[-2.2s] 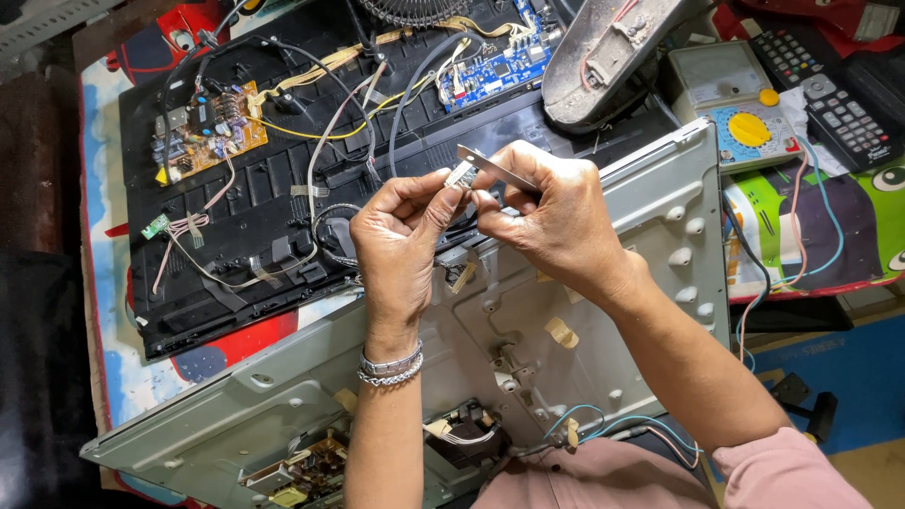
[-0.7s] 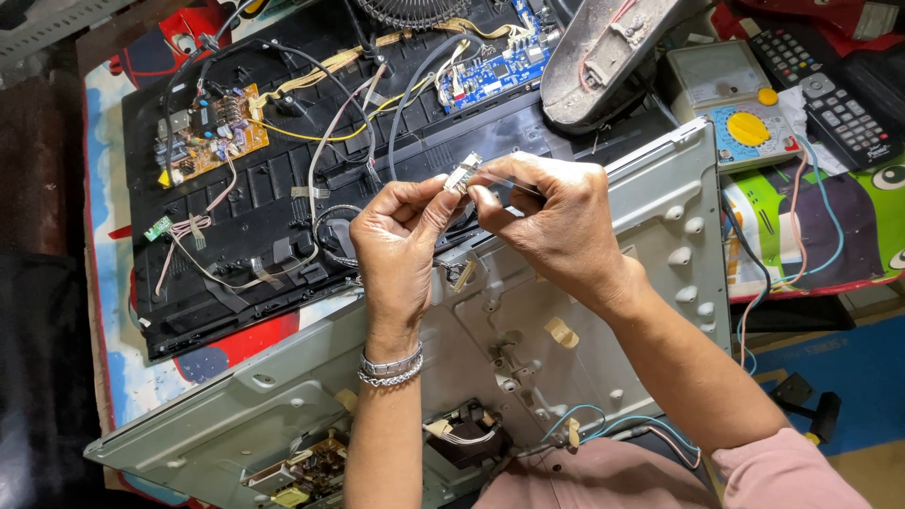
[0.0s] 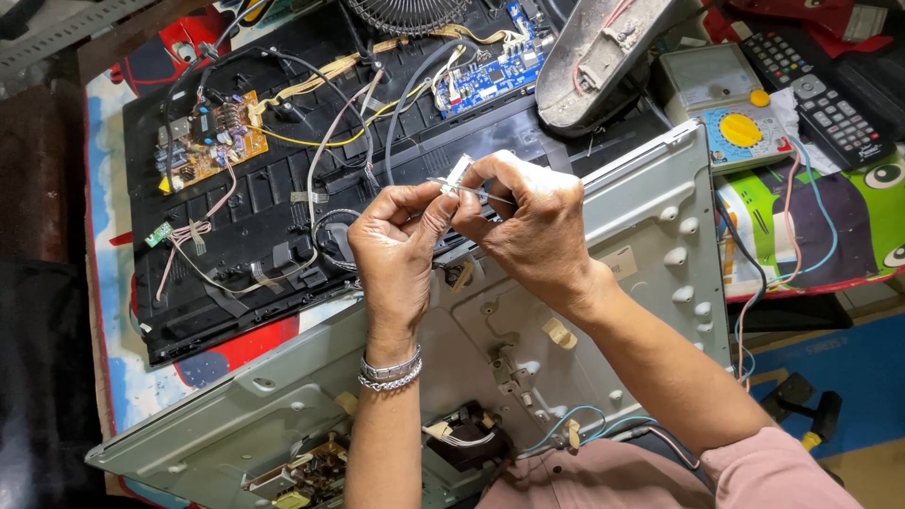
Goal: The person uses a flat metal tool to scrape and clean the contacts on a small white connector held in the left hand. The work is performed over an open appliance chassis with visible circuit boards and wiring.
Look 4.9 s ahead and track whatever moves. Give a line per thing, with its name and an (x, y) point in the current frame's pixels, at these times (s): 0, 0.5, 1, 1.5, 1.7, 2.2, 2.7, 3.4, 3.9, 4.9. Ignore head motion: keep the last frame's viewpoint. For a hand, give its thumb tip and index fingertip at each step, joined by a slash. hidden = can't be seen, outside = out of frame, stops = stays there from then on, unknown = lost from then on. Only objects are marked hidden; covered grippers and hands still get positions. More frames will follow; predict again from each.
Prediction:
flat metal cutter blade: (484, 194) (493, 191) (491, 190) (484, 189) (488, 196) (485, 198) (483, 204) (489, 205) (498, 203) (506, 198)

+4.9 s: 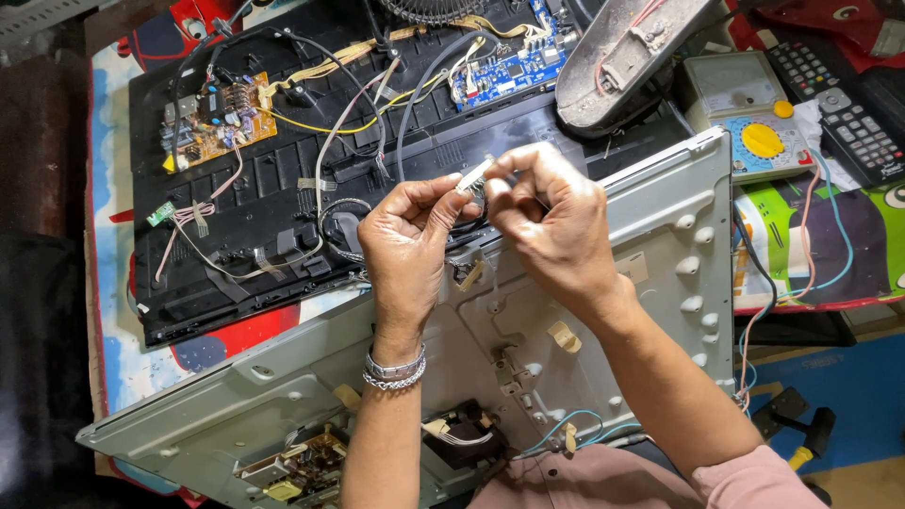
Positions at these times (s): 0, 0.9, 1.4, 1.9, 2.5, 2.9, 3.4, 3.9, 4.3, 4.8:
flat metal cutter blade: (526, 197) (595, 162) (580, 171) (575, 169) (568, 173) (564, 149) (576, 154) (569, 159) stops
right hand: (495, 186)/(490, 178) (526, 173)/(509, 141) (523, 177)/(522, 167) (511, 181)/(508, 171) (502, 186)/(502, 175) (506, 180)/(499, 160) (514, 179)/(506, 162) (504, 180)/(504, 168) stops

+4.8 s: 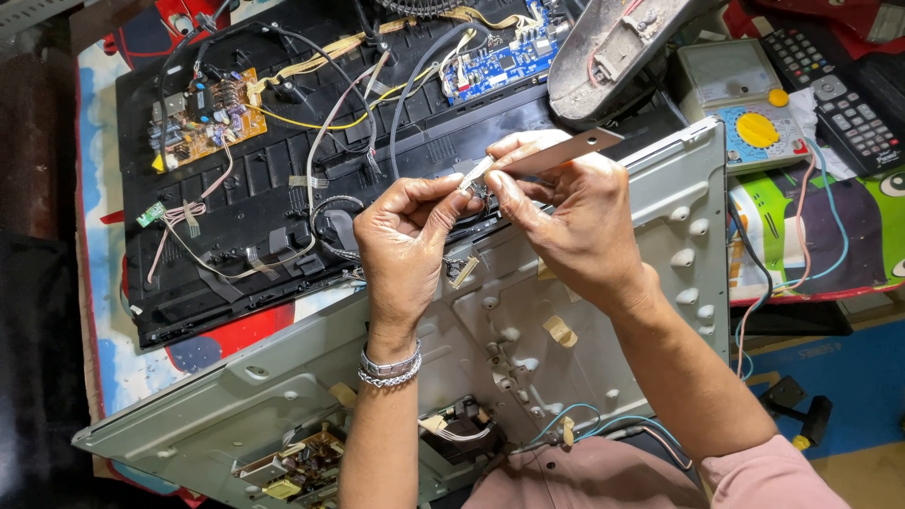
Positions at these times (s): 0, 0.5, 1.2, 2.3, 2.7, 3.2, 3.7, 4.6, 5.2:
flat metal cutter blade: (557, 156) (580, 139) (550, 167) (542, 175) (532, 168) (531, 165) (533, 165) (541, 174) (586, 160)
left hand: (467, 192)/(460, 178) (461, 189)/(455, 176) (464, 192)/(457, 180) (450, 187)/(445, 178) (448, 186)/(445, 178) (449, 188)/(446, 180) (450, 186)/(447, 177) (455, 193)/(450, 183) (447, 184)/(446, 176)
right hand: (494, 179)/(489, 164) (511, 165)/(505, 153) (486, 194)/(489, 194) (475, 194)/(485, 202) (472, 195)/(482, 202) (470, 196)/(483, 201) (470, 195)/(483, 202) (474, 191)/(482, 201) (500, 175)/(498, 177)

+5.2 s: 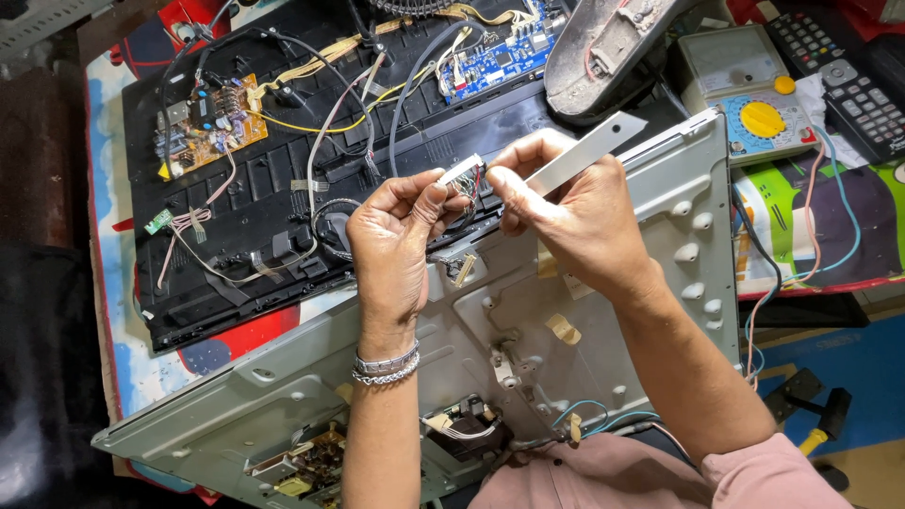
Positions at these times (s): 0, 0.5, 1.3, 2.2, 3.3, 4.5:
flat metal cutter blade: (577, 158) (593, 140) (543, 147) (543, 143) (540, 141) (535, 131)
left hand: (441, 186)/(440, 177) (449, 192)/(444, 179) (458, 197)/(453, 183) (457, 194)/(450, 180) (459, 196)/(452, 182) (451, 191)/(445, 176)
right hand: (491, 176)/(489, 178) (525, 160)/(519, 140) (485, 181)/(477, 172) (483, 177)/(477, 177) (479, 180)/(475, 178) (477, 175)/(477, 169)

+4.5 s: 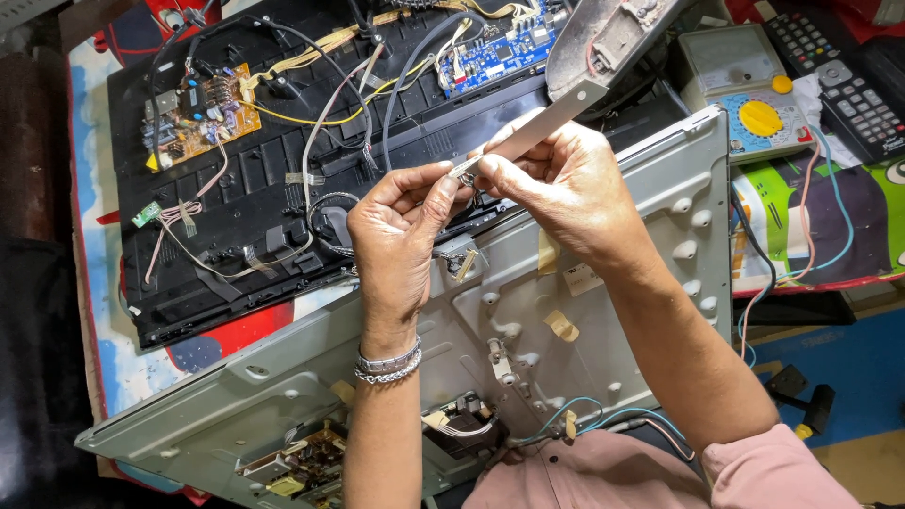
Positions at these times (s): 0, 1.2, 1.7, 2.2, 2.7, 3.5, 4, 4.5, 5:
flat metal cutter blade: (542, 124) (550, 140) (545, 180) (536, 191) (533, 193) (524, 203) (523, 208) (576, 146) (535, 157)
right hand: (482, 168)/(481, 163) (482, 171)/(490, 162) (487, 183)/(486, 169) (477, 185)/(482, 172) (471, 185)/(481, 173) (465, 187)/(475, 174) (466, 191)/(470, 183) (514, 144)/(495, 143) (453, 186)/(457, 179)

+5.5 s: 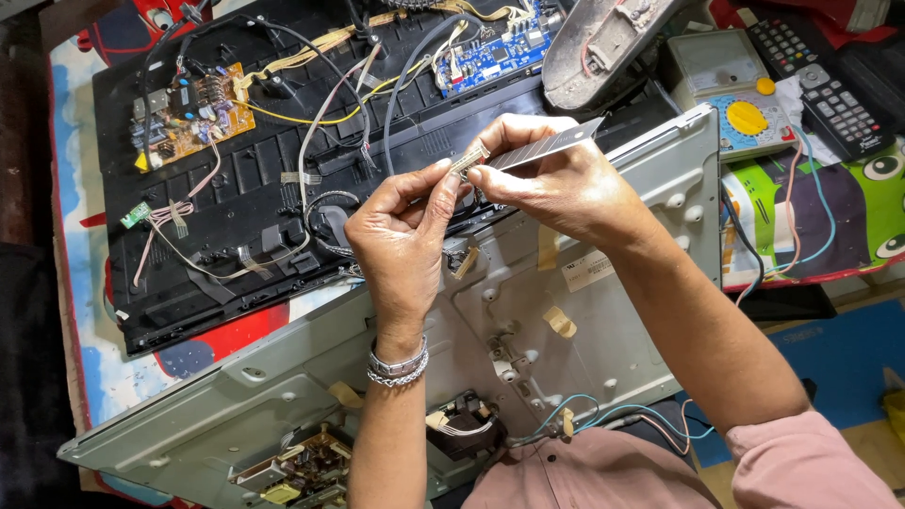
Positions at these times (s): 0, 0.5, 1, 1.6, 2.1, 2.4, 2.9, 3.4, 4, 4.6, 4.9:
flat metal cutter blade: (542, 148) (544, 151) (545, 147) (608, 148) (633, 175) (611, 124) (545, 108) (537, 110) (573, 124) (549, 131) (546, 132)
right hand: (464, 179)/(464, 172) (464, 178)/(464, 170) (464, 174)/(464, 168) (547, 111)/(511, 133) (584, 206)/(564, 209) (547, 159)/(554, 170) (487, 153)/(485, 152) (481, 153)/(477, 153) (518, 152)/(517, 134) (498, 159)/(498, 150) (497, 160)/(497, 153)

